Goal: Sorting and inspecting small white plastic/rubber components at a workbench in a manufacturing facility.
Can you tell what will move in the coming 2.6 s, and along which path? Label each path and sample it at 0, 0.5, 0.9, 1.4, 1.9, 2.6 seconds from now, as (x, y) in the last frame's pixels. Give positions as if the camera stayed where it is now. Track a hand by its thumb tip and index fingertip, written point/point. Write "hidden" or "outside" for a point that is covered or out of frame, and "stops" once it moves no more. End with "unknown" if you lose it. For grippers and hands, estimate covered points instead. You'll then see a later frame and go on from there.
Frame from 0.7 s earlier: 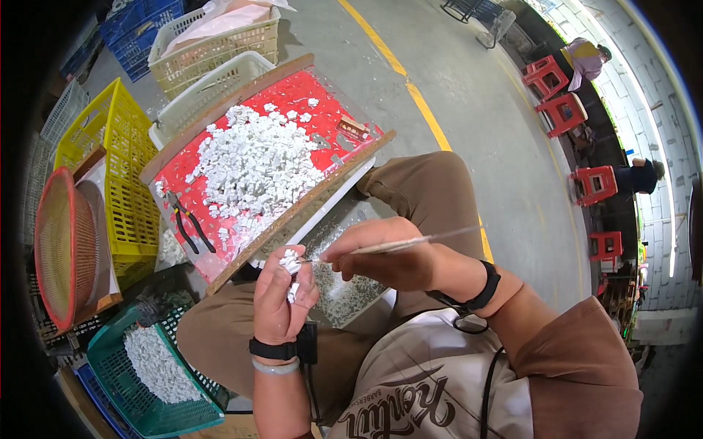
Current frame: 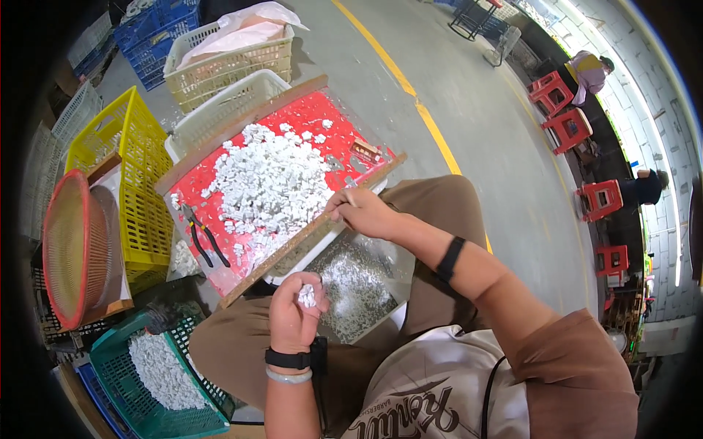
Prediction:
wooden-handled metal file tool: (350, 199) (288, 190) (300, 228) (379, 248) (392, 279) (395, 260)
small white flower-shaped piece: hidden hidden (295, 261) (299, 268) (303, 269) (295, 277)
small bunch of white plastic pieces: (308, 295) (285, 299) (291, 300) (299, 302) (299, 305) (297, 310)
left hand: (296, 278)/(314, 272) (276, 273)/(282, 264) (289, 265)/(289, 253) (293, 275)/(294, 263) (293, 275)/(297, 265) (284, 282)/(303, 264)
right hand: (336, 210)/(332, 214) (292, 213)/(299, 217) (304, 260)/(300, 255) (370, 235)/(354, 259) (353, 285)/(341, 274) (357, 281)/(345, 272)

